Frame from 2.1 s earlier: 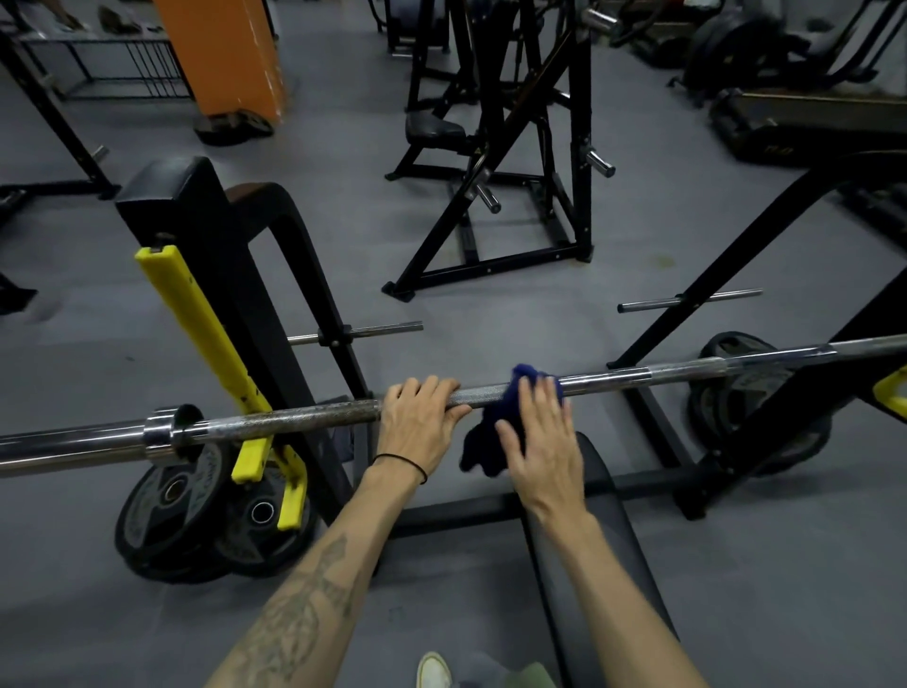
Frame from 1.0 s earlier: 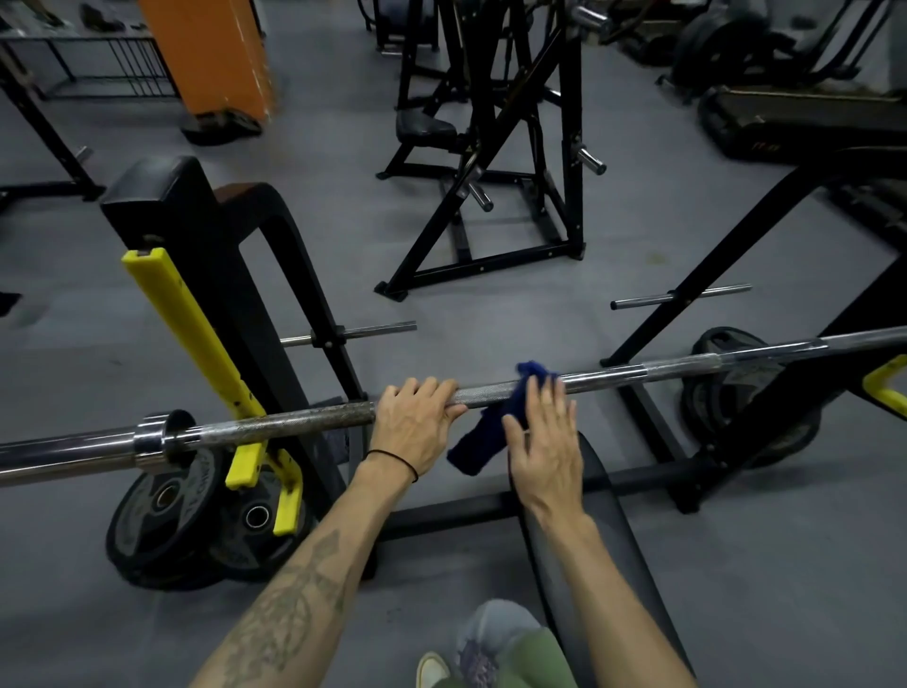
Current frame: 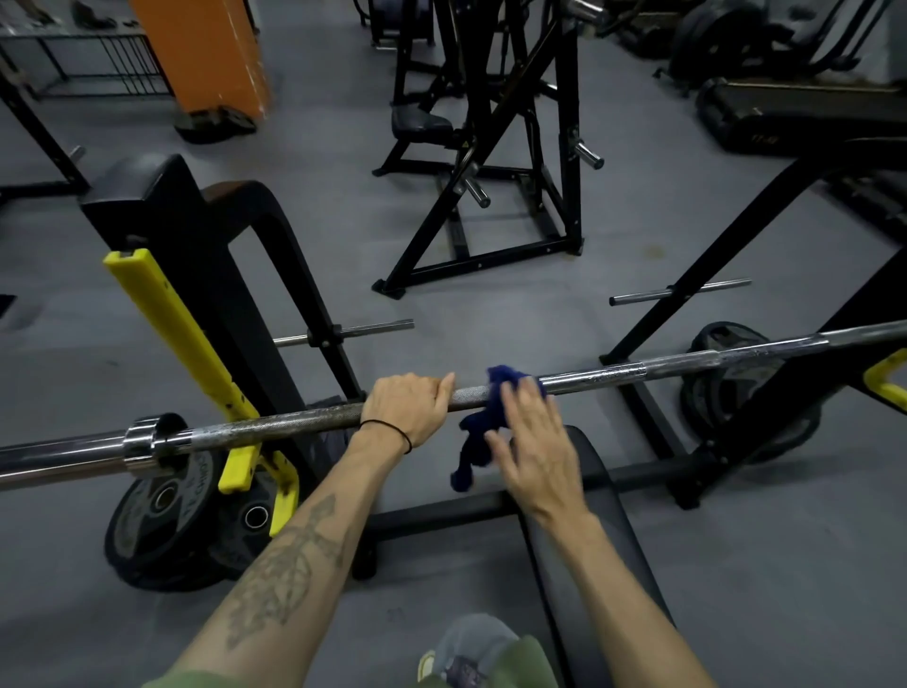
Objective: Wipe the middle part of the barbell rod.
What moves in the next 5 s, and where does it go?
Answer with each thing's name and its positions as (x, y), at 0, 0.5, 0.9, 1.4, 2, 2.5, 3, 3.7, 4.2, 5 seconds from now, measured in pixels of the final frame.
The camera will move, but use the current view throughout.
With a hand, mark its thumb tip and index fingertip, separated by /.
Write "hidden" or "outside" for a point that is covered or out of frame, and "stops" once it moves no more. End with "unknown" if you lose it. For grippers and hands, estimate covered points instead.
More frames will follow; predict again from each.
blue cleaning cloth: (499, 414) (541, 410) (529, 400) (501, 403) (540, 396) (483, 416) (521, 415) (503, 408) (545, 400) (561, 407)
left hand: (453, 372)/(432, 391) (444, 388)/(438, 399) (446, 380)/(437, 403) (441, 377)/(422, 409) (446, 373)/(434, 398) (450, 374)/(436, 395) (457, 373)/(440, 392) (457, 416)/(453, 390) (479, 402)/(463, 389) (482, 400)/(473, 377)
right hand: (496, 424)/(518, 381) (501, 404)/(535, 372) (482, 412)/(512, 375) (463, 431)/(477, 385) (508, 400)/(535, 373) (458, 435)/(474, 391) (524, 416)/(545, 380) (464, 436)/(481, 388) (534, 408)/(557, 370) (550, 400)/(569, 363)

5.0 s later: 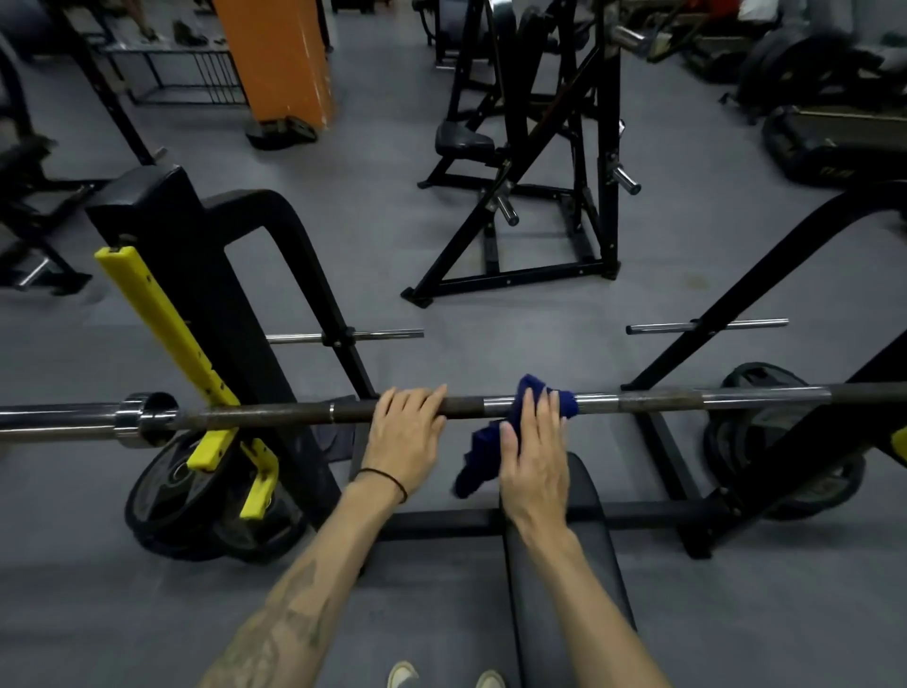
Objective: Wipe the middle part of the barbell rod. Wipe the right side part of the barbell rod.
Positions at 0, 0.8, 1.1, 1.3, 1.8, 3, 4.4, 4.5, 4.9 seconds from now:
blue cleaning cloth: (516, 430) (509, 419) (524, 416) (497, 416) (503, 423) (510, 422) (527, 434) (525, 443) (553, 451)
left hand: (440, 414)/(439, 390) (445, 427)/(443, 412) (439, 433)/(440, 415) (439, 429)/(440, 414) (444, 436)/(438, 416) (466, 412)/(451, 393) (474, 402)/(445, 405) (480, 408)/(446, 405) (484, 411)/(450, 395)
right hand: (503, 421)/(532, 387) (452, 431)/(485, 394) (497, 420)/(526, 388) (465, 442)/(482, 397) (489, 427)/(518, 393) (457, 443)/(478, 397) (478, 448)/(492, 402) (509, 436)/(523, 396) (542, 435)/(563, 397)

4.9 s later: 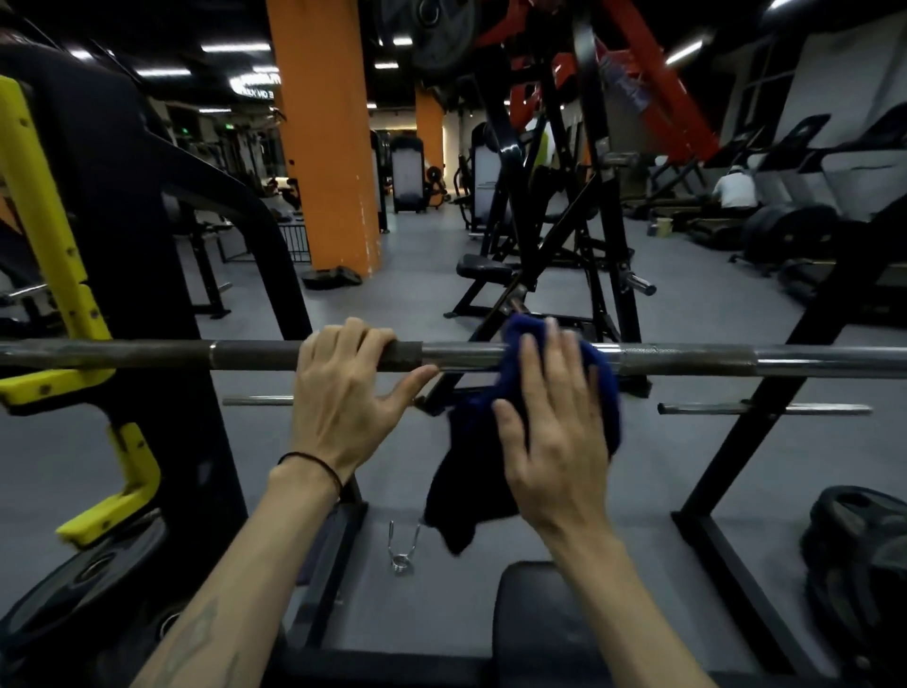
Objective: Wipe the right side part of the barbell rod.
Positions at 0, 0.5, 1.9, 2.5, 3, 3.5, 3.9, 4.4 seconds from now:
blue cleaning cloth: (527, 423) (555, 401) (585, 422) (595, 404) (570, 413) (628, 417) (615, 414) (594, 407)
left hand: (425, 360)/(384, 347) (437, 354)/(409, 341) (479, 343)/(455, 347) (459, 313)/(442, 352) (492, 332)/(476, 355) (484, 310)/(475, 354) (487, 309)/(472, 354) (499, 345)/(493, 343)
right hand: (508, 392)/(538, 334) (488, 382)/(530, 328) (550, 389)/(566, 333) (500, 384)/(531, 327) (536, 400)/(547, 340) (606, 375)/(632, 324) (583, 377)/(616, 328) (525, 416)/(537, 352)

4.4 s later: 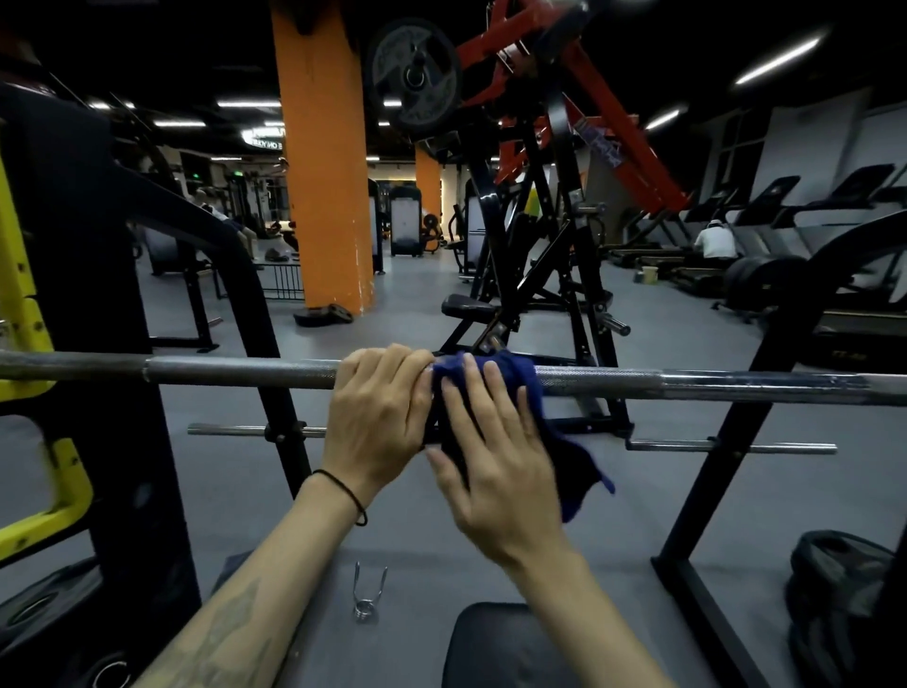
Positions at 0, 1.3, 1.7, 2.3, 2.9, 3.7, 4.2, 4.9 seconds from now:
blue cleaning cloth: (510, 426) (516, 435) (533, 435) (505, 451) (518, 452) (535, 437) (574, 435) (544, 427)
left hand: (423, 363)/(422, 363) (431, 363)/(426, 364) (431, 346)/(417, 371) (436, 343)/(414, 366) (425, 344)/(422, 377) (427, 336)/(408, 386) (426, 335)/(414, 384) (423, 331)/(419, 375)
right hand: (443, 432)/(459, 371) (513, 401)/(541, 349) (515, 395)/(546, 347) (456, 421)/(473, 362) (468, 394)/(502, 351) (493, 395)/(529, 351) (465, 406)/(508, 353) (533, 397)/(552, 347)

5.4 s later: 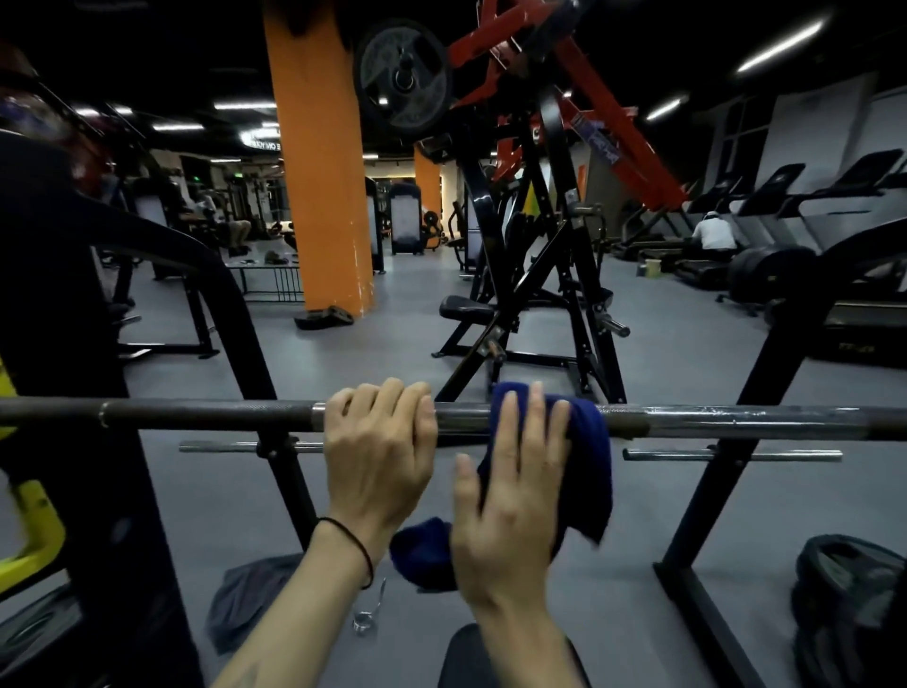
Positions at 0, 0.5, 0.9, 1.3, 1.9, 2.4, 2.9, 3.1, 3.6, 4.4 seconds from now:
blue cleaning cloth: (536, 479) (531, 479) (533, 474) (505, 465) (563, 466) (504, 462) (548, 483) (520, 467) (539, 478) (567, 483)
left hand: (416, 392)/(412, 401) (417, 370)/(396, 417) (412, 380)/(411, 413) (423, 396)/(421, 390) (424, 366)/(407, 423) (424, 382)/(419, 409) (422, 379)/(421, 415) (421, 371)/(420, 411) (436, 358)/(415, 409) (461, 390)/(451, 411)
right hand: (471, 446)/(513, 393) (412, 454)/(449, 393) (430, 467)/(456, 400) (441, 469)/(460, 406) (517, 439)/(564, 391) (440, 479)/(458, 412) (522, 460)/(548, 405) (447, 469)/(470, 405) (528, 442)/(552, 388) (538, 445)/(571, 394)

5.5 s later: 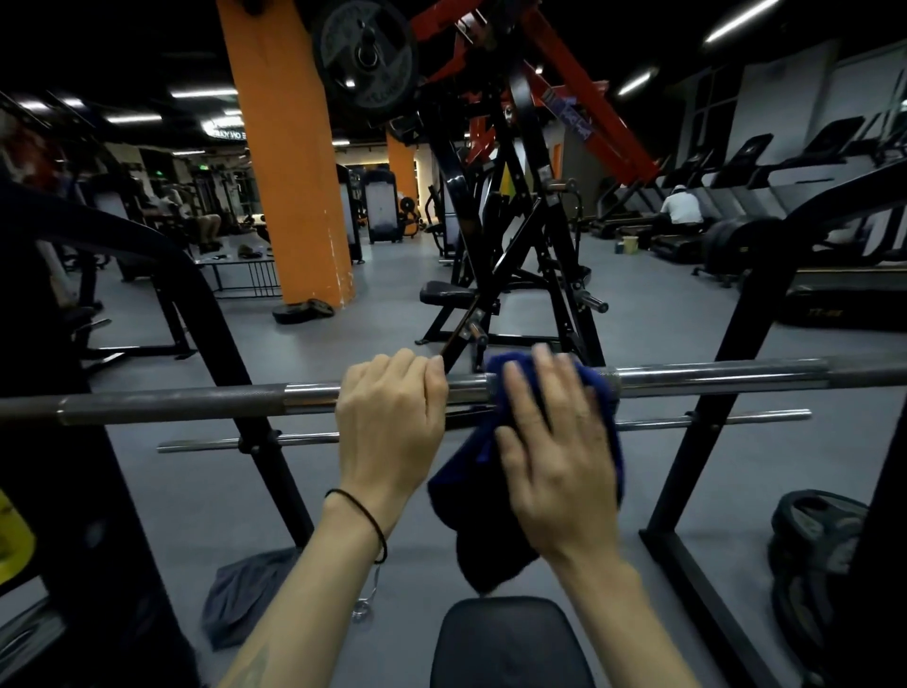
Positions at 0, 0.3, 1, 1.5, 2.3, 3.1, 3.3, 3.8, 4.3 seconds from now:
blue cleaning cloth: (524, 457) (519, 434) (526, 424) (539, 459) (520, 449) (523, 438) (561, 441) (613, 438) (587, 443)
left hand: (429, 354)/(425, 395) (434, 349)/(429, 391) (429, 338)/(426, 389) (436, 343)/(424, 398) (433, 344)/(426, 392) (442, 347)/(433, 388) (470, 345)/(462, 385) (474, 327)/(452, 373) (474, 352)/(462, 394)
right hand: (513, 418)/(525, 361) (482, 446)/(475, 380) (451, 437)/(474, 371) (509, 419)/(519, 362) (487, 440)/(491, 379) (472, 438)/(479, 377) (559, 419)/(582, 364) (543, 414)/(579, 363) (505, 433)/(521, 371)

